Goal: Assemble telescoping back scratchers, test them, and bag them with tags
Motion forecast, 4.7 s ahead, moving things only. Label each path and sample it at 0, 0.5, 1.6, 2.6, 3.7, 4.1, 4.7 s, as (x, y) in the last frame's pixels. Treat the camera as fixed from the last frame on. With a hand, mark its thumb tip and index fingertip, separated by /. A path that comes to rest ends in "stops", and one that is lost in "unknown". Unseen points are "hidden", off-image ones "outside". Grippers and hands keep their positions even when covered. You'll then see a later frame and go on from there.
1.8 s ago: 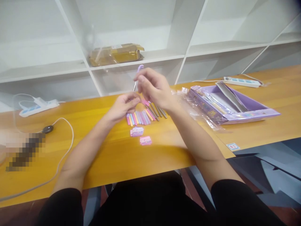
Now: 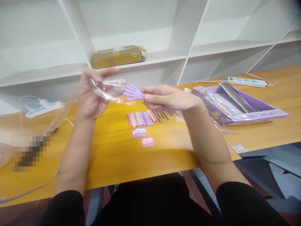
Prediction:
purple telescoping back scratcher: (142, 96) (139, 97) (129, 87) (128, 88) (109, 79) (103, 78) (113, 78)
clear plastic bag: (78, 95) (91, 99) (86, 79) (99, 75) (83, 73) (83, 69) (106, 73)
left hand: (108, 80)/(102, 83) (122, 85)/(116, 86) (107, 73)/(104, 70) (125, 78)/(122, 83) (109, 67)/(113, 76) (124, 77)/(124, 82) (141, 92)/(139, 98)
right hand: (142, 97)/(139, 102) (141, 99)/(138, 104) (137, 95)/(146, 103) (132, 96)/(140, 106) (135, 93)/(141, 89) (132, 94)/(137, 92) (136, 89)/(138, 93)

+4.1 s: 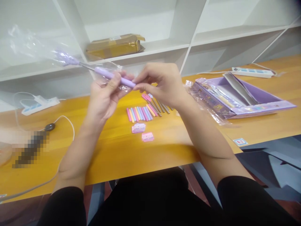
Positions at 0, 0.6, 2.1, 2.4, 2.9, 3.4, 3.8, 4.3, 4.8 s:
purple telescoping back scratcher: (96, 70) (107, 70) (112, 68) (118, 67) (120, 69) (116, 62) (114, 59) (110, 52) (108, 54)
clear plastic bag: (71, 58) (98, 64) (109, 61) (115, 60) (118, 63) (107, 46) (104, 43) (103, 39) (98, 38)
left hand: (120, 68)/(120, 74) (138, 84)/(137, 91) (125, 80)/(124, 83) (134, 86)/(127, 88) (133, 86)/(130, 86) (134, 85)/(129, 87) (137, 94)/(131, 84) (138, 93)/(132, 82) (140, 96)/(131, 83)
right hand: (129, 87)/(135, 85) (133, 82)/(135, 86) (128, 101)/(126, 103) (131, 102)/(127, 100) (133, 102)/(131, 103) (132, 90)/(132, 91) (130, 89)/(134, 90) (132, 84)/(138, 84) (127, 93)/(139, 97)

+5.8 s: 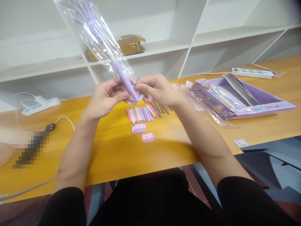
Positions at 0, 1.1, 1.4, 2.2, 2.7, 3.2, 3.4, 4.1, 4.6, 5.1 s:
purple telescoping back scratcher: (110, 55) (117, 103) (121, 114) (123, 114) (122, 114) (122, 114) (122, 117) (123, 116) (123, 117) (128, 123)
clear plastic bag: (101, 41) (110, 92) (118, 104) (121, 105) (120, 105) (120, 104) (120, 110) (120, 107) (121, 109) (123, 115)
purple printed tag: (139, 128) (139, 128) (139, 128) (139, 128) (142, 125) (135, 103) (127, 102) (128, 84) (125, 87) (124, 97)
left hand: (131, 98)/(134, 86) (98, 62)/(95, 68) (111, 72)/(107, 76) (122, 93)/(119, 81) (119, 86)/(116, 86) (117, 83)/(115, 82) (116, 79)/(113, 82) (118, 83)/(117, 81) (118, 80)/(119, 80) (121, 85)/(122, 82)
right hand: (134, 87)/(137, 98) (135, 119)/(137, 121) (134, 130)/(134, 131) (142, 133)/(144, 124) (144, 127)/(146, 123) (136, 103)/(142, 102) (131, 99)/(133, 101) (132, 86)/(133, 91) (130, 89)/(131, 95) (128, 97)/(132, 101)

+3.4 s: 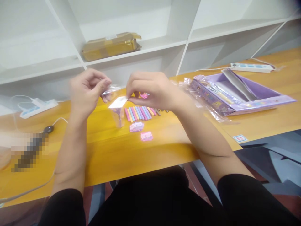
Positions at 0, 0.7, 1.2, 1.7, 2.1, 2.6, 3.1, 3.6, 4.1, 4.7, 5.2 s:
purple telescoping back scratcher: (119, 117) (119, 116) (119, 117) (125, 123) (123, 118) (118, 115) (119, 115) (121, 115) (119, 115) stops
clear plastic bag: (116, 110) (116, 107) (117, 109) (120, 115) (121, 109) (119, 107) (120, 106) (119, 107) (117, 105) (117, 107) (117, 110)
purple printed tag: (118, 102) (120, 83) (117, 87) (116, 97) (119, 89) (118, 85) (119, 81) (118, 79) (119, 77) (117, 86) (116, 98)
left hand: (111, 79)/(108, 82) (112, 82)/(112, 80) (112, 80)/(114, 80) (115, 84)/(117, 81) (116, 85)/(114, 80) (113, 82)/(112, 78) (116, 90)/(111, 75) (120, 98)/(115, 80) (118, 93)/(112, 81) (117, 92)/(114, 79) (117, 95)/(117, 81)
right hand: (127, 99)/(130, 101) (127, 85)/(129, 90) (125, 88)/(128, 94) (124, 97)/(128, 101) (122, 93)/(129, 99) (120, 88)/(128, 96) (115, 87)/(127, 95) (115, 84)/(126, 95) (121, 81)/(129, 93) (121, 86)/(129, 94) (124, 93)/(130, 100)

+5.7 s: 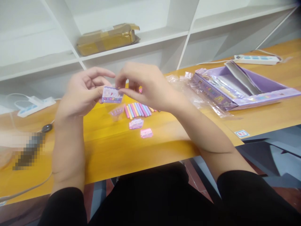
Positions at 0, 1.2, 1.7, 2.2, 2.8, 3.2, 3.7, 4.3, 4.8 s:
purple telescoping back scratcher: (117, 114) (119, 113) (121, 113) (119, 114) (120, 113) (119, 111) (119, 115) (122, 113) (123, 113)
purple printed tag: (112, 95) (114, 100) (118, 104) (117, 106) (118, 105) (117, 103) (114, 105) (113, 102) (114, 98)
left hand: (114, 92)/(114, 77) (120, 93)/(119, 81) (124, 95)/(124, 83) (120, 93)/(120, 82) (122, 94)/(118, 79) (120, 90)/(114, 76) (117, 95)/(114, 81) (118, 97)/(115, 87) (117, 100)/(118, 92)
right hand: (118, 91)/(118, 90) (119, 89)/(122, 90) (116, 95)/(122, 96) (114, 94)/(120, 95) (124, 99)/(132, 96) (122, 103)/(126, 101) (119, 105)/(129, 105) (111, 104)/(124, 100) (114, 95)/(125, 98)

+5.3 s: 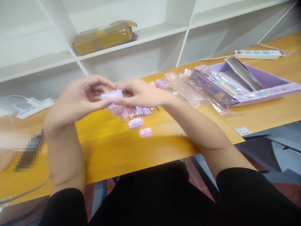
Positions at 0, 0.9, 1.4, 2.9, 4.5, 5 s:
purple telescoping back scratcher: (121, 112) (123, 113) (123, 113) (112, 112) hidden hidden
clear plastic bag: (118, 109) (119, 111) (119, 110) (106, 104) hidden (223, 81)
purple printed tag: (112, 98) (113, 100) (113, 99) (93, 89) hidden hidden
left hand: (115, 102)/(116, 91) (110, 107)/(117, 93) (111, 106)/(116, 88) (106, 91)/(104, 68) (100, 84)/(99, 65) (102, 85)/(102, 69)
right hand: (109, 108)/(114, 104) (118, 107)/(119, 104) (118, 106)/(122, 102) (114, 123)/(116, 120) unknown

